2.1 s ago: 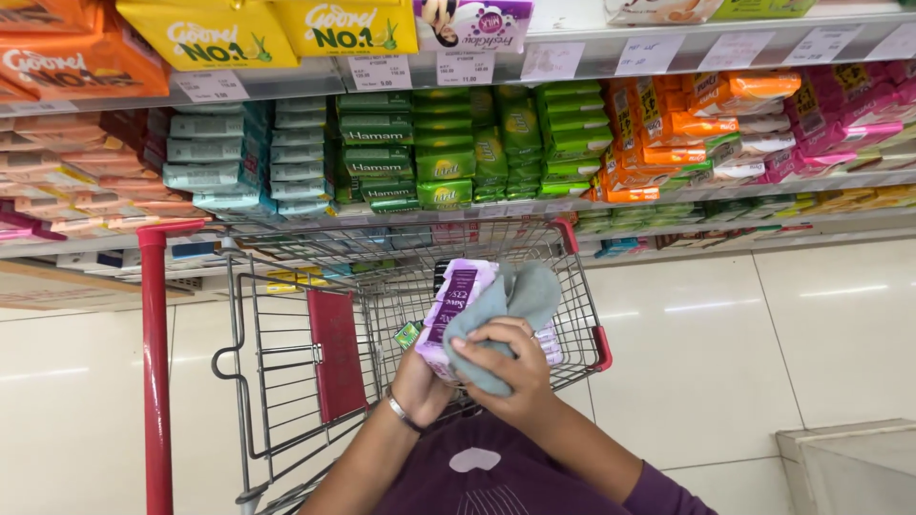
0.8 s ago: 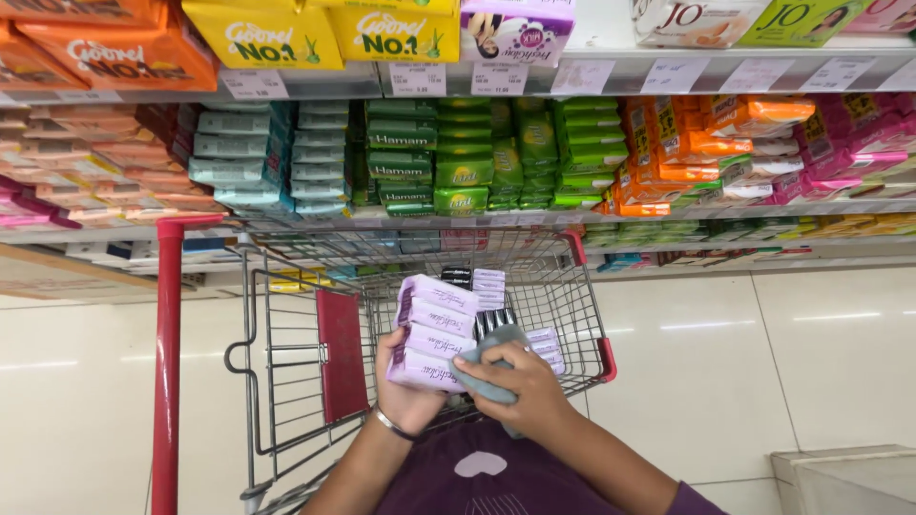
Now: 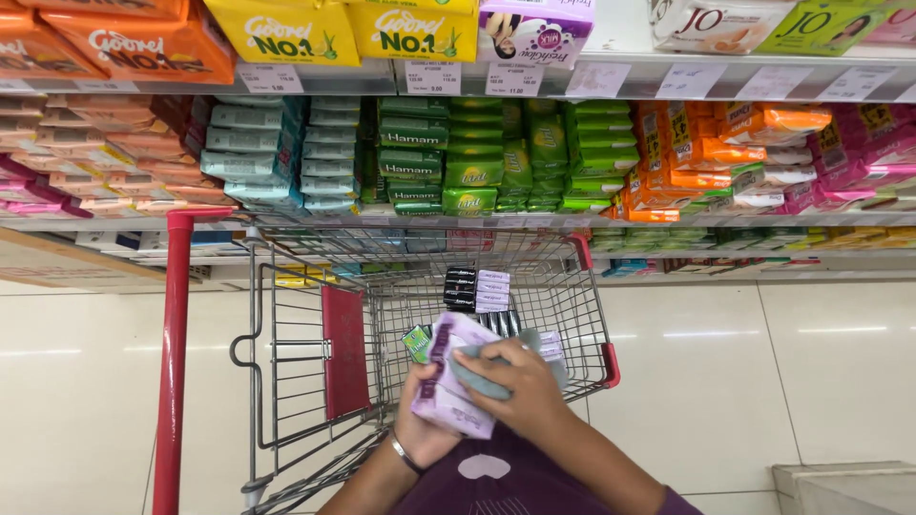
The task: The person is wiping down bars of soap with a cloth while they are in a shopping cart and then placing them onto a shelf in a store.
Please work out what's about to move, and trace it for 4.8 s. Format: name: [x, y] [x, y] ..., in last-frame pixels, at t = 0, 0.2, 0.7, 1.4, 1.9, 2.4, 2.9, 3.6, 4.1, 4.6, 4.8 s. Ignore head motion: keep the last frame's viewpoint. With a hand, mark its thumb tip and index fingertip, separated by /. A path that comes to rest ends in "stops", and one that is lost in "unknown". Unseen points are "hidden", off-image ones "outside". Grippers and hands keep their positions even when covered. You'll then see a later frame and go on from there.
grey cleaning cloth: [498, 369] [508, 351] [496, 352] [491, 394] [507, 374] [522, 362] [553, 362] [520, 361] stops
lavender soap multipack: [458, 375] [454, 374] [458, 365] [452, 373] [463, 361] [465, 365] [497, 364] [577, 140] outside [536, 60] [536, 60]
left hand: [429, 366]/[472, 351] [421, 366]/[471, 351] [422, 357]/[453, 343] [431, 338]/[468, 341] [443, 348]/[471, 350] [448, 350]/[453, 347] [491, 348]/[479, 324] [575, 253]/[527, 108] [522, 51]/outside [567, 232]/[580, 208] [533, 297]/[538, 283]
right hand: [470, 392]/[458, 355] [488, 376]/[474, 339] [482, 359]/[474, 332] [484, 366]/[477, 347] [456, 414]/[446, 382] [521, 359]/[522, 334] [539, 368]/[539, 330] [572, 243]/[634, 153] outside [617, 157]/[620, 115] [560, 251]/[548, 239]

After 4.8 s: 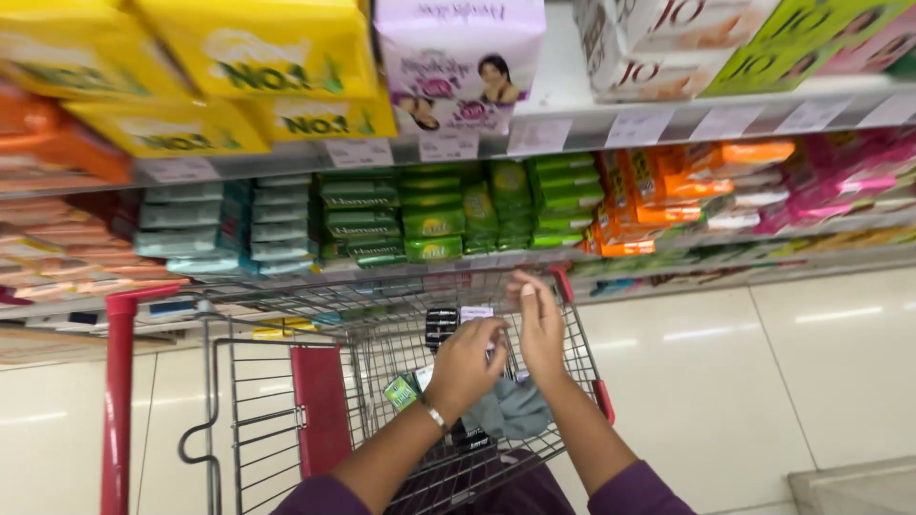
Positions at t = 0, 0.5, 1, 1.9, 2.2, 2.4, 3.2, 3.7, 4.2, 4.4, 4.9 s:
grey cleaning cloth: [511, 409] [511, 409] [511, 409] [496, 400] [497, 419] [499, 422] [441, 443] [460, 509] [480, 489] outside outside
lavender soap multipack: [477, 315] [477, 315] [478, 325] [430, 380] [416, 417] [412, 420] [406, 431] [419, 442] [439, 477] [428, 476] [410, 441]
left hand: [504, 342]/[507, 326] [472, 349]/[466, 353] [473, 337]/[457, 346] [425, 372]/[437, 374] [406, 396]/[423, 396] [398, 399]/[418, 398] [420, 408]/[417, 388] [398, 404]/[420, 385] [421, 422]/[449, 407] [401, 413]/[439, 400] [371, 416]/[440, 405]
right hand: [528, 288]/[516, 275] [497, 335]/[498, 339] [485, 332]/[487, 343] [469, 422]/[477, 390] [490, 425]/[491, 424] [484, 458]/[481, 452] [461, 407]/[467, 383] [475, 478]/[479, 438] [489, 402]/[485, 381] [458, 463]/[461, 402] [428, 495]/[431, 457]

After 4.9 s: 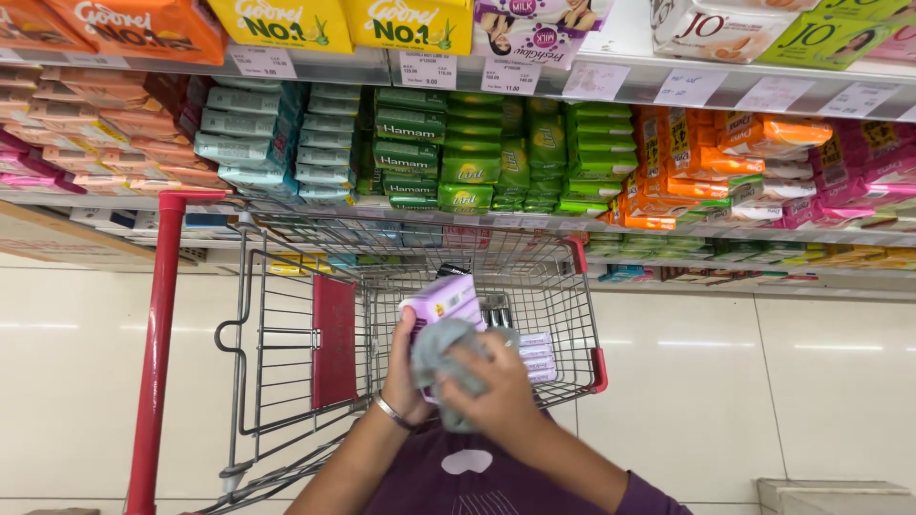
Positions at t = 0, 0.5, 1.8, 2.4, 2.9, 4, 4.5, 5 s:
grey cleaning cloth: [455, 365] [508, 338] [487, 375] [476, 316] [462, 358] [564, 342] [597, 341] [606, 333]
lavender soap multipack: [444, 318] [458, 345] [437, 360] [451, 368] [448, 326] [526, 316] [547, 330] [547, 316]
left hand: [401, 311]/[464, 315] [435, 353]/[460, 293] [413, 318]/[437, 300] [417, 317]/[450, 329] [441, 327]/[462, 333] [521, 301]/[524, 304] [546, 317]/[526, 318] [539, 299]/[545, 303]
right hand: [446, 383]/[452, 352] [502, 325]/[496, 317] [479, 383]/[483, 354] [469, 318]/[468, 303] [436, 391]/[441, 357] [579, 327]/[580, 319] [582, 351]/[592, 340] [585, 336]/[605, 326]

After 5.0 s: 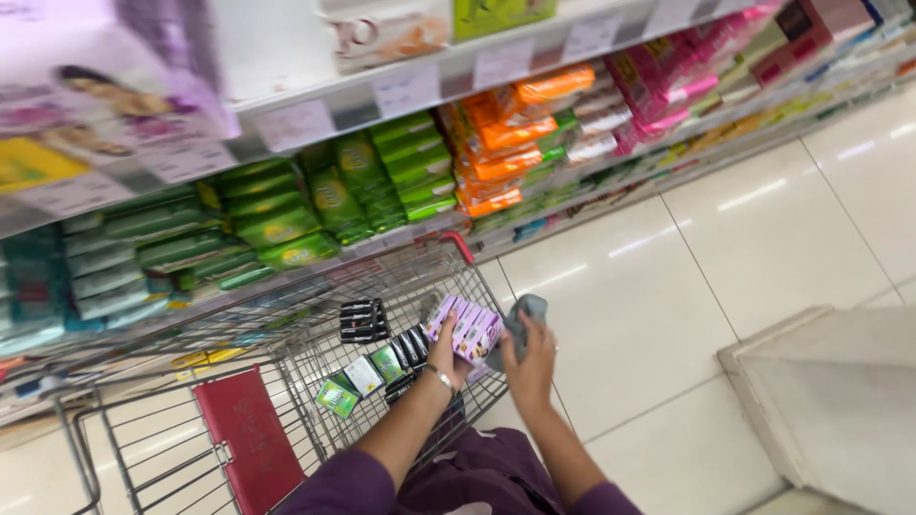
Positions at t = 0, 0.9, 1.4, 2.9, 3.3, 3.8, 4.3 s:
grey cleaning cloth: [521, 326] hidden hidden outside stops
lavender soap multipack: [465, 328] [274, 286] outside outside outside stops
left hand: [453, 311]/[463, 309] [178, 478]/outside [18, 68]/outside [52, 83]/outside [155, 155]/[23, 40] [438, 328]/[439, 307] [479, 343]/[476, 331]
right hand: [506, 334]/[521, 314] [319, 400]/[336, 310] [97, 70]/outside [161, 94]/outside [226, 159]/[151, 44] [450, 324]/[451, 312] [474, 357]/[474, 362]

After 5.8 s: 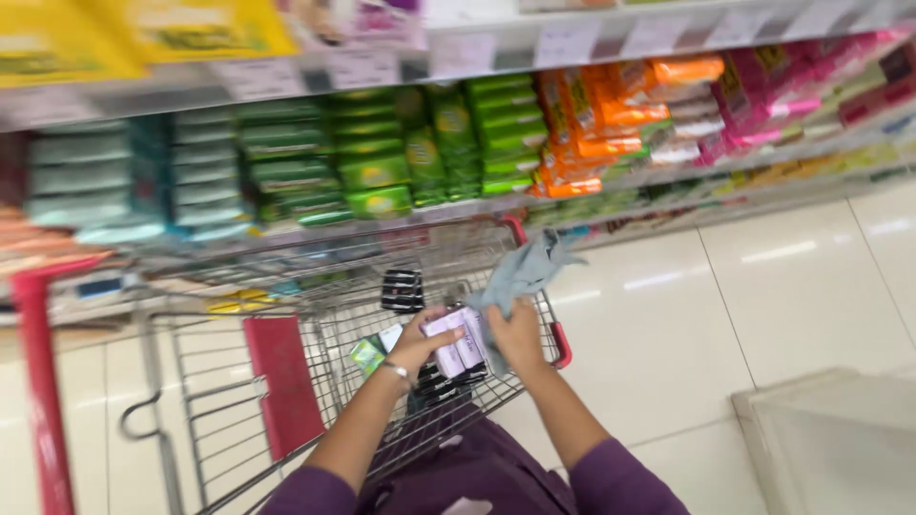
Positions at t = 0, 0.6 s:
lavender soap multipack: [457, 342] [353, 375]
left hand: [461, 336]/[447, 311] [328, 418]/[334, 364]
right hand: [492, 307]/[499, 302] [373, 464]/[374, 399]

